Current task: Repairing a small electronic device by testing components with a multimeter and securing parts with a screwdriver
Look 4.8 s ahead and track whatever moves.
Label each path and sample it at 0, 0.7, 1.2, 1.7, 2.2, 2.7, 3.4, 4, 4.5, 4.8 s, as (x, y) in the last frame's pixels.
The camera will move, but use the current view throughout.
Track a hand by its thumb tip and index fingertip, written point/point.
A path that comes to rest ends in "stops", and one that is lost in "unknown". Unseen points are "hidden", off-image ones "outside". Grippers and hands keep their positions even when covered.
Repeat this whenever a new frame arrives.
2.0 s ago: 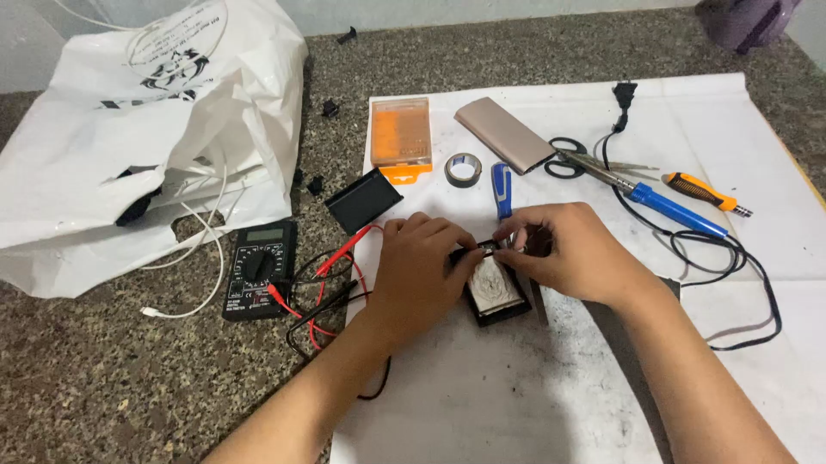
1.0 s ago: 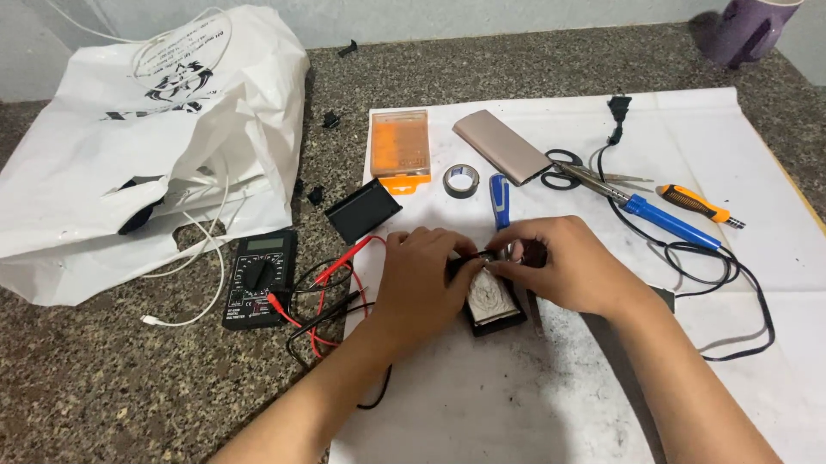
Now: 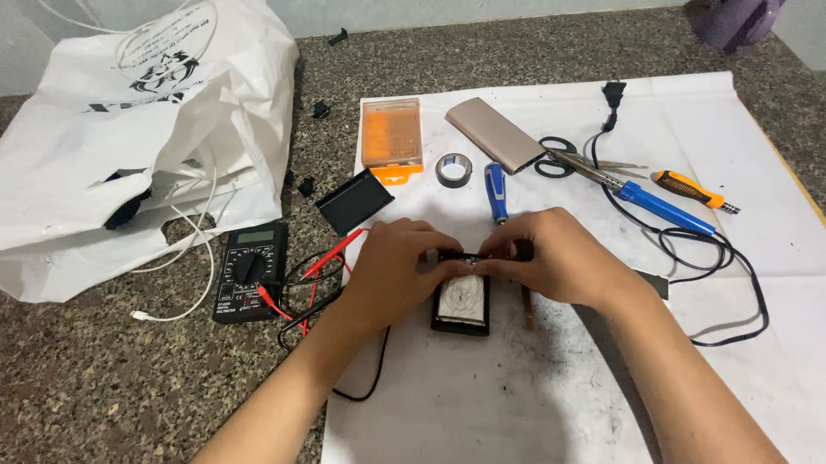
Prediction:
left hand: (464, 261)/(463, 250) (464, 255)/(461, 252) (453, 246)/(449, 242) (461, 263)/(462, 258) (460, 266)/(469, 265) (466, 269)/(461, 255) (464, 267)/(466, 256) (456, 266)/(454, 240) stops
right hand: (480, 270)/(482, 259) (480, 259)/(477, 259) (489, 225)/(491, 256) (486, 227)/(485, 253) (488, 227)/(490, 256) (480, 260)/(489, 257) (482, 271)/(482, 260) (476, 272)/(478, 262) stops

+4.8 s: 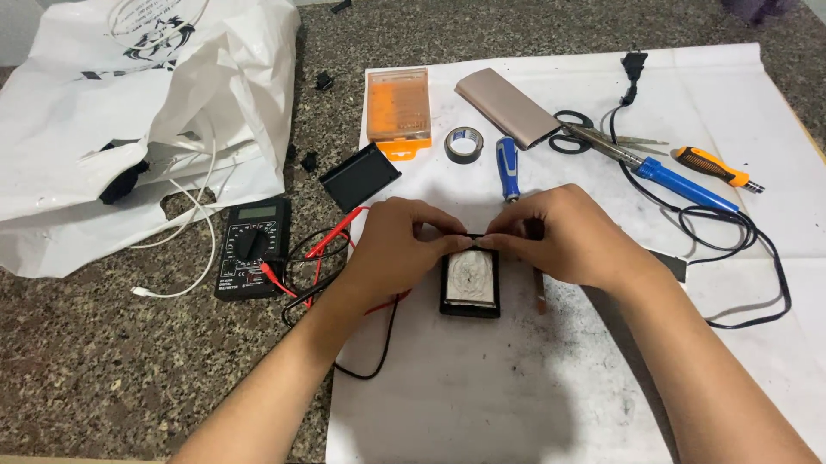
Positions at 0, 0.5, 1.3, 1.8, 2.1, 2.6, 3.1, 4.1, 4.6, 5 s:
open black device with silver battery: (470, 276) (473, 276) (474, 275) (476, 279) (474, 281) (475, 277) (478, 250) (504, 231) (508, 232) (503, 224)
left hand: (462, 238)/(466, 228) (467, 239)/(468, 233) (478, 244)/(453, 237) (479, 245)/(454, 244) (482, 248)/(457, 244) (481, 247)/(455, 245) (483, 217)/(460, 200) (485, 231)/(500, 217) (484, 233)/(498, 216) (483, 229)/(498, 210)
right hand: (487, 243)/(486, 236) (494, 221)/(495, 244) (493, 236)/(492, 240) (492, 229)/(487, 239) (486, 231)/(490, 238) (481, 228)/(490, 237) (492, 212)/(483, 221) (514, 251)/(507, 214) (527, 246)/(516, 210) (524, 236)/(514, 199)

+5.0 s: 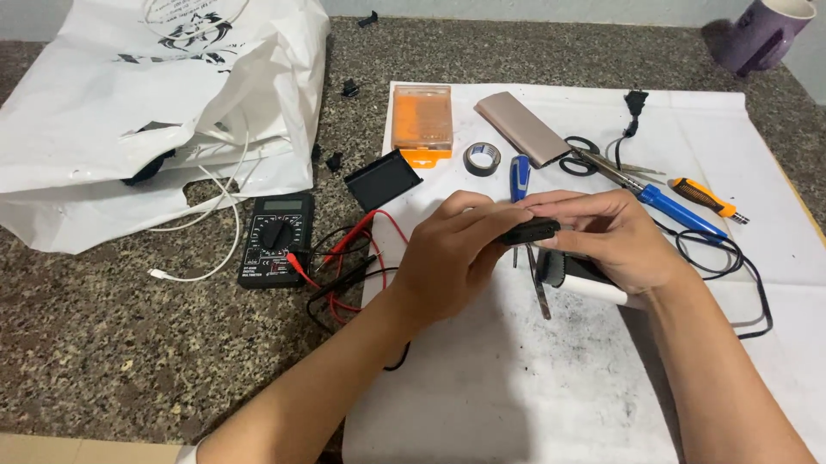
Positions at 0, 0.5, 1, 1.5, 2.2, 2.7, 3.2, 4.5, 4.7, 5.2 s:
open black device with silver battery: (527, 232) (521, 228) (475, 240) (480, 258) (481, 265) (479, 264) (481, 264) (485, 270) stops
metal tweezers: (538, 286) (538, 286) (538, 286) (532, 259) (563, 208) (544, 226) (549, 232) (542, 234) stops
left hand: (511, 234)/(528, 217) (516, 234)/(525, 215) (480, 212)/(470, 214) (481, 233)/(456, 236) (480, 219)/(462, 218) (487, 228)/(459, 215) (470, 224)/(459, 221) (468, 238)/(444, 240) (470, 236)/(444, 243) (480, 263)/(456, 250)
right hand: (542, 245)/(535, 211) (542, 249)/(533, 209) (536, 233)/(562, 242) (537, 283)/(562, 280) (557, 212)/(557, 193) (521, 235)/(527, 237) (520, 243)/(521, 234) (517, 240)/(529, 247) stops

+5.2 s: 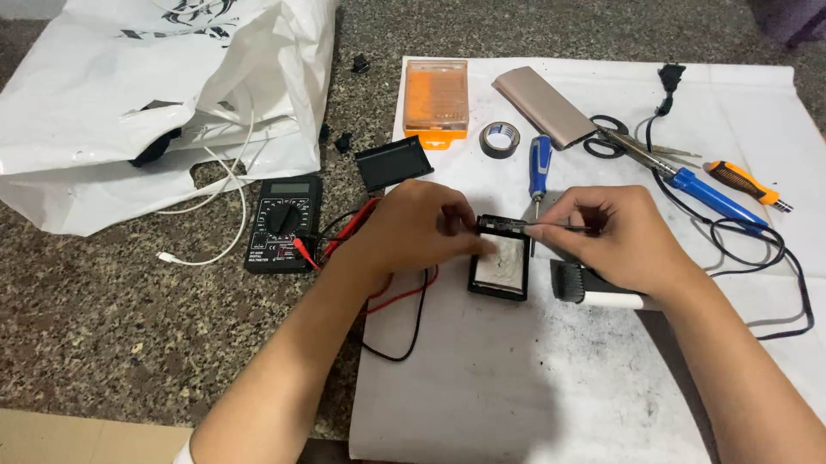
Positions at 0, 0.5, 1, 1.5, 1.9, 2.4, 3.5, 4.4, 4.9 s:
left hand: (494, 252)/(469, 237) (498, 266)/(472, 237) (498, 264)/(478, 230) (498, 262)/(478, 230) (499, 261)/(479, 229) (499, 262)/(479, 231) (526, 286)/(522, 233) (519, 259)/(503, 213) (513, 273)/(498, 209)
right hand: (533, 231)/(546, 238) (533, 232)/(543, 244) (532, 234)/(534, 228) (528, 228)/(529, 224) (528, 228)/(528, 227) (533, 237)/(538, 236) (562, 239)/(576, 248) (554, 230)/(553, 232) (558, 222)/(556, 221)

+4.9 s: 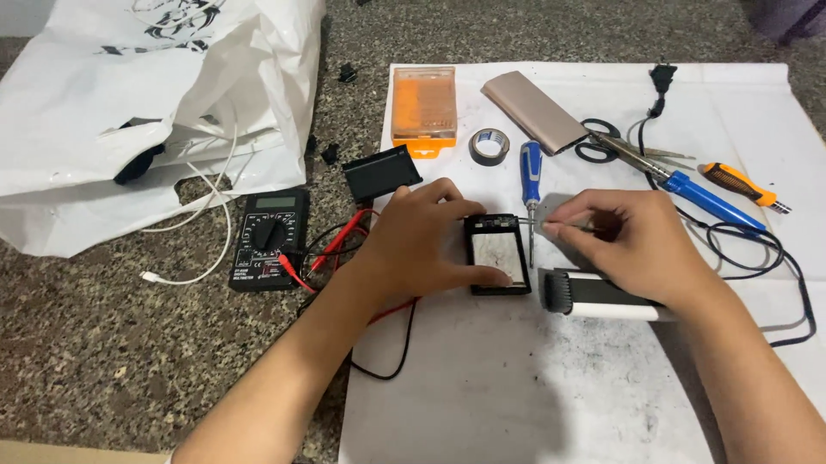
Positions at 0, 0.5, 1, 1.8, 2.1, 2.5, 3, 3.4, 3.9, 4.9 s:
metal tweezers: (560, 224) (562, 227) (565, 228) (565, 233) (568, 229) (564, 230) (559, 231) (573, 219) (583, 216) (583, 216)
left hand: (505, 284)/(489, 218) (507, 286)/(492, 219) (507, 287)/(494, 220) (507, 290)/(496, 220) (507, 291)/(496, 220) (508, 291)/(495, 220) (506, 291)/(493, 223) (508, 291)/(497, 220) (501, 253)/(505, 234) (493, 238)/(499, 226)
right hand: (550, 231)/(548, 230) (545, 234)/(544, 233) (545, 235)/(544, 235) (543, 238)/(544, 243) (542, 235)/(546, 241) (541, 234)/(543, 239) (540, 236)/(543, 244) (546, 227)/(547, 227) (608, 178)/(619, 182) (661, 189)/(678, 177)

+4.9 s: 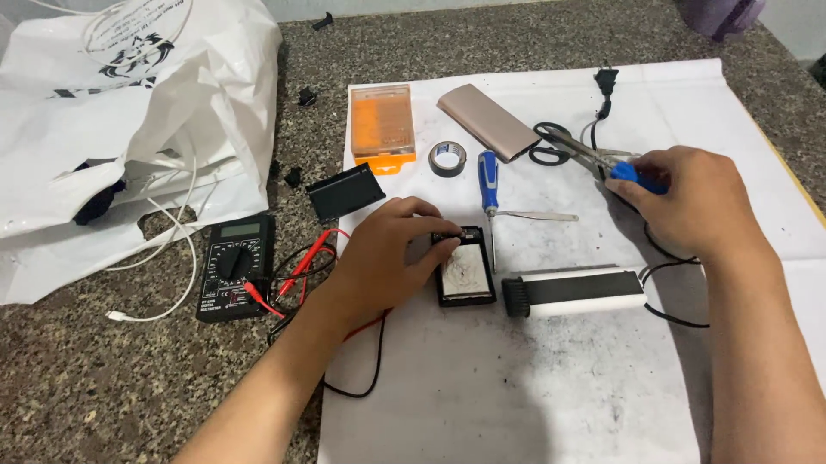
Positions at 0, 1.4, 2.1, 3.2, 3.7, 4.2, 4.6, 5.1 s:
open black device with silver battery: (465, 267) (462, 263) (464, 263) (463, 262) (463, 262) (462, 263) (461, 256) (459, 222)
blue soldering iron: (627, 174) (601, 162) stops
blue-handled screwdriver: (489, 192) (493, 180) (572, 221) (541, 221) (555, 212) (548, 211) (543, 212) (560, 229)
left hand: (455, 244)/(461, 232) (476, 301)/(466, 219) (464, 275)/(427, 217) (463, 256)/(420, 240) (460, 254)/(419, 240) (466, 306)/(424, 240) (475, 301)/(437, 227) (465, 268)/(440, 180)
right hand: (612, 184)/(628, 171) (485, 208)/(516, 208) (502, 189)/(519, 204) (485, 235)/(484, 237) (485, 220)/(492, 235) (485, 224)/(490, 236) (486, 214)/(490, 223) (496, 206)/(495, 198)

